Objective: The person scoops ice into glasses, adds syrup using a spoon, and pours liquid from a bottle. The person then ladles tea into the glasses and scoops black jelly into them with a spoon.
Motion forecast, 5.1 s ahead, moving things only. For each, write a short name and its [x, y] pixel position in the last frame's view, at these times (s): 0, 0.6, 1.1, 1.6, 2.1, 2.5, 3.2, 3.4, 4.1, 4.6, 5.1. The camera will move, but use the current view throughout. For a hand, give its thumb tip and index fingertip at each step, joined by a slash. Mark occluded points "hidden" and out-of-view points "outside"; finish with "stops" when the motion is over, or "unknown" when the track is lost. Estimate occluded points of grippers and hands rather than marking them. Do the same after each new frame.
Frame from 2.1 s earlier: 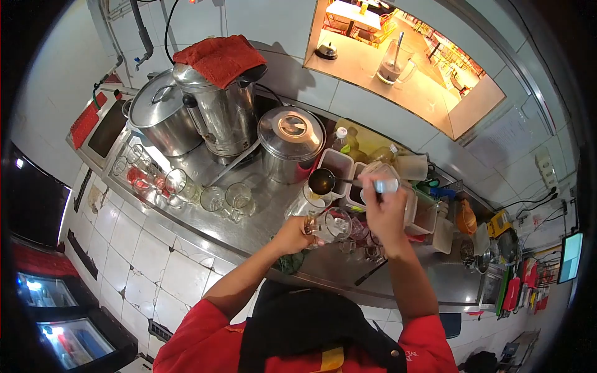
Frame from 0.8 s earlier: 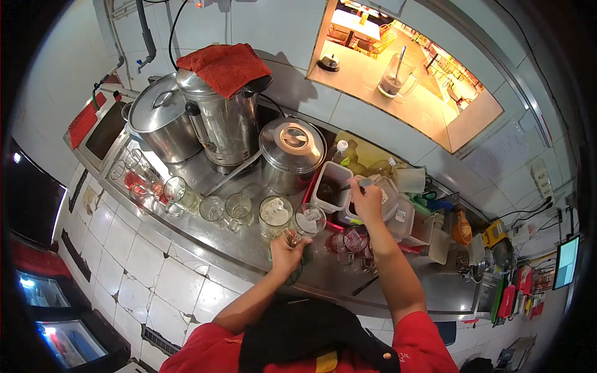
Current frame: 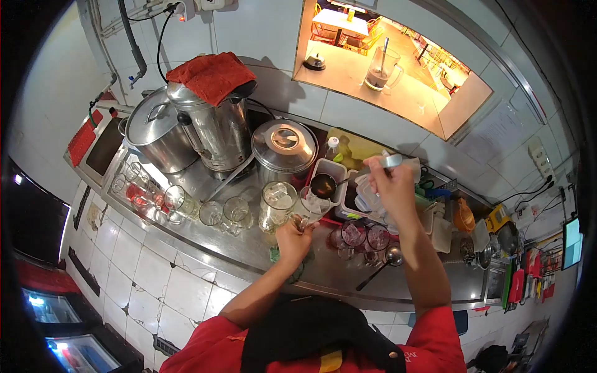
pair of glass mugs with ice: [295, 204] [286, 213] [283, 226] [286, 217] [285, 216] [285, 216] [285, 216] [285, 216] [285, 216] [289, 217] [288, 204]
small steel syrup ladle: [349, 176] [334, 211] hidden hidden hidden hidden hidden hidden hidden hidden hidden
round steel pot lid: [285, 145] [285, 145] [285, 145] [281, 137] [428, 299] [402, 291] [397, 289] stops
long steel ladle with hooked handle: [231, 177] [231, 177] [231, 177] [231, 177] [231, 177] [243, 165] [252, 155] [273, 149] [305, 166] [309, 140] [319, 122]
left hand: [313, 223]/[302, 230] [307, 231]/[298, 232] [296, 247]/[282, 248] [295, 242]/[287, 230] [282, 244]/[262, 234] [236, 178]/[235, 170] [247, 160]/[251, 154] [260, 165]/[262, 160] [284, 214]/[273, 215] [299, 239]/[288, 232] [301, 232]/[288, 222]
right hand: [372, 163]/[365, 166] [339, 256]/[332, 247] [326, 173]/[315, 167] [286, 129]/[279, 125] [440, 294]/[442, 279] [409, 290]/[413, 277] [366, 240]/[366, 223] [298, 236]/[283, 218] [291, 159]/[289, 150] [297, 138]/[300, 147] [314, 115]/[310, 130]

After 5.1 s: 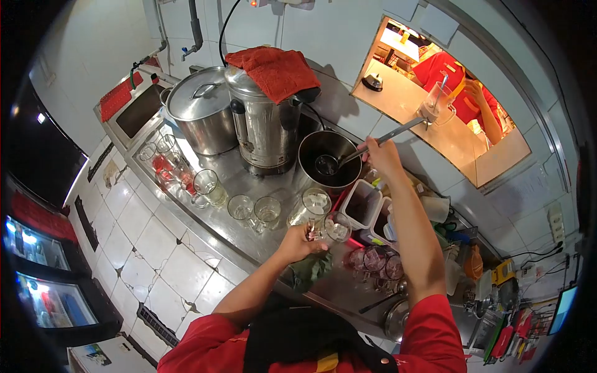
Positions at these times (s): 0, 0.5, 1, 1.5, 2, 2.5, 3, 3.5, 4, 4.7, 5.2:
pair of glass mugs with ice: [322, 217] [324, 209] [322, 212] [318, 218] [314, 211] [312, 201] [311, 205] [312, 205] [313, 199] [311, 205] [310, 219]
long steel ladle with hooked handle: [371, 145] [383, 145] [331, 245] [350, 181] [360, 153] [385, 129] [360, 153] [356, 154] [380, 138] [348, 242] [354, 266]
left hand: [328, 247]/[317, 234] [335, 235]/[314, 227] [328, 236]/[319, 226] [327, 246]/[308, 243] [331, 231]/[317, 237] [334, 216]/[322, 223] [331, 222]/[319, 229] [332, 222]/[319, 229] [333, 215]/[320, 222] [335, 221]/[323, 222] [320, 240]/[307, 242]
right hand: [368, 137]/[360, 150] [376, 137]/[369, 152] [330, 257]/[329, 243] [340, 171]/[339, 165] [353, 149]/[349, 159] [380, 122]/[374, 134] [354, 147]/[352, 157] [344, 154]/[342, 163] [374, 134]/[368, 146] [346, 257]/[340, 248] [349, 281]/[345, 273]

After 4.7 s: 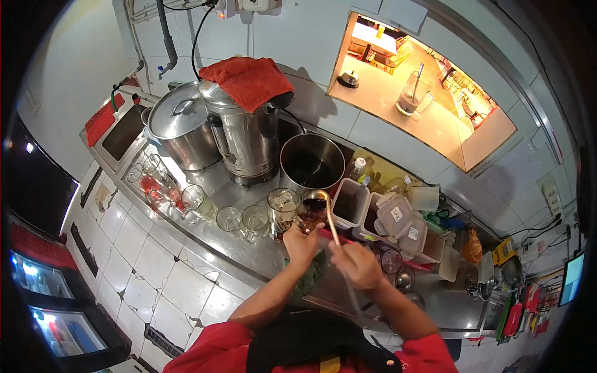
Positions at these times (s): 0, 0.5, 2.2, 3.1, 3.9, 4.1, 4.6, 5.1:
pair of glass mugs with ice: [298, 209] [298, 223] hidden hidden [301, 227] stops
pair of clear glass mugs: [243, 220] [243, 220] hidden hidden [242, 222] [243, 219] [244, 216] [262, 183]
long steel ladle with hooked handle: [337, 242] [347, 265] hidden hidden [331, 190] [327, 187] [329, 161] [347, 134]
left hand: [323, 222]/[312, 224] [312, 243]/[298, 246] [358, 228]/[354, 212] [390, 234]/[386, 217] [264, 233]/[247, 235] [262, 231]/[248, 233] [258, 234]/[246, 235] [274, 205]/[256, 203]
right hand: [337, 258]/[329, 249] [345, 280]/[339, 273] [370, 235]/[361, 215] [355, 225]/[348, 213] [324, 184]/[321, 180] [320, 183]/[316, 179] [321, 163]/[321, 167] [346, 128]/[344, 137]

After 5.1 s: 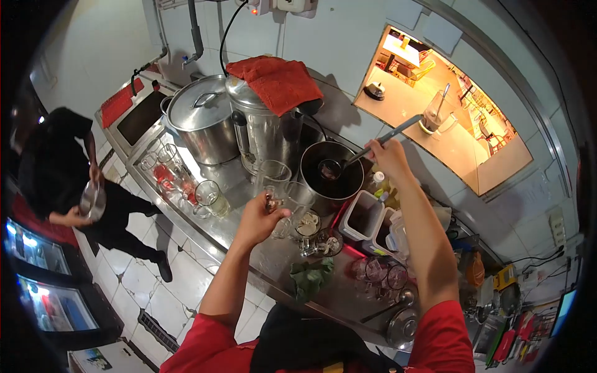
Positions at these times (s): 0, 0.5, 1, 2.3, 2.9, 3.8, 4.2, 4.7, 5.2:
pair of clear glass mugs: [284, 189] [312, 184] [318, 179] [274, 178] [296, 168] [258, 194] [255, 235] [264, 240] [258, 238]
long steel ladle with hooked handle: [370, 147] [389, 118] [331, 225] [361, 163] [385, 120] [330, 212] [274, 181] [283, 179] [283, 183]
left hand: [292, 212]/[274, 207] [326, 203]/[305, 195] [335, 200]/[314, 196] [290, 195]/[278, 197] [314, 183]/[302, 183] [272, 208]/[263, 207] [266, 253]/[256, 253] [270, 260]/[261, 261] [268, 259]/[261, 253]
right hand: [371, 142]/[367, 150] [391, 114]/[385, 124] [332, 221]/[331, 206] [358, 158]/[356, 164] [381, 119]/[377, 127] [331, 223]/[326, 211] [274, 186]/[275, 179] [271, 186]/[276, 182] [252, 193]/[254, 194]

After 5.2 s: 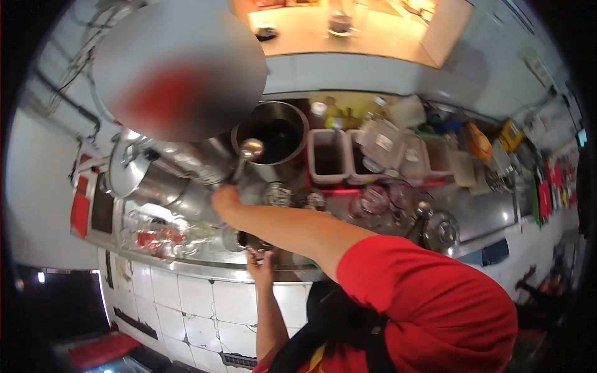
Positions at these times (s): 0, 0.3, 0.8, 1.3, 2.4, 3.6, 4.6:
round steel pot lid: [439, 230] [439, 230] [437, 235] [407, 189] [267, 132] stops
long steel ladle with hooked handle: [239, 173] [237, 185] stops
black-handled steel ladle: [419, 222] [419, 222] [419, 222] [419, 222] [413, 226] [469, 147] hidden
clear clip lid with white label: [382, 143] [382, 143] [382, 143] [382, 143] [382, 143] [382, 143] [332, 155]
translucent square lid with label: [410, 156] [410, 156] [410, 156] [410, 156] [410, 156] [410, 156] [405, 139]
left hand: [269, 251]/[260, 249] [263, 255]/[251, 255] [340, 264]/[337, 260] [332, 264]/[327, 261] [365, 265]/[363, 260] [402, 216]/[397, 211] [339, 153]/[307, 136]
right hand: [218, 202]/[222, 200] [277, 277]/[279, 267] [443, 235]/[447, 221] [429, 179]/[418, 159] [405, 243]/[405, 235] [454, 151]/[463, 136] [417, 127]/[422, 115]

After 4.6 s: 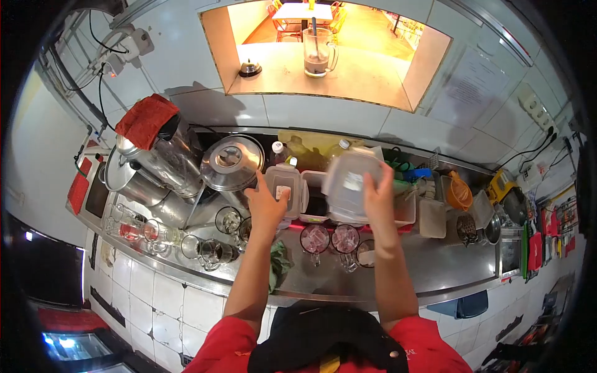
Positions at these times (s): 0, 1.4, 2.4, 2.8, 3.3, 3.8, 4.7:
translucent square lid with label: [353, 186] [306, 174] stops
glass mug with pink syrup and ice: [314, 239] [314, 239] [317, 251] [321, 258] stops
small yellow-handled spoon: hidden [343, 211] [357, 211] [359, 205] [364, 202] [371, 202] [348, 206]
left hand: [285, 191]/[259, 172] [340, 284]/[333, 272] [317, 270]/[315, 273] [319, 277]/[318, 277] stops
right hand: [365, 174]/[375, 162] [357, 209]/[356, 206] [365, 210]/[365, 211] [363, 208]/[364, 205] [369, 203]/[370, 201] [376, 201]/[376, 199] [359, 207]/[355, 204]

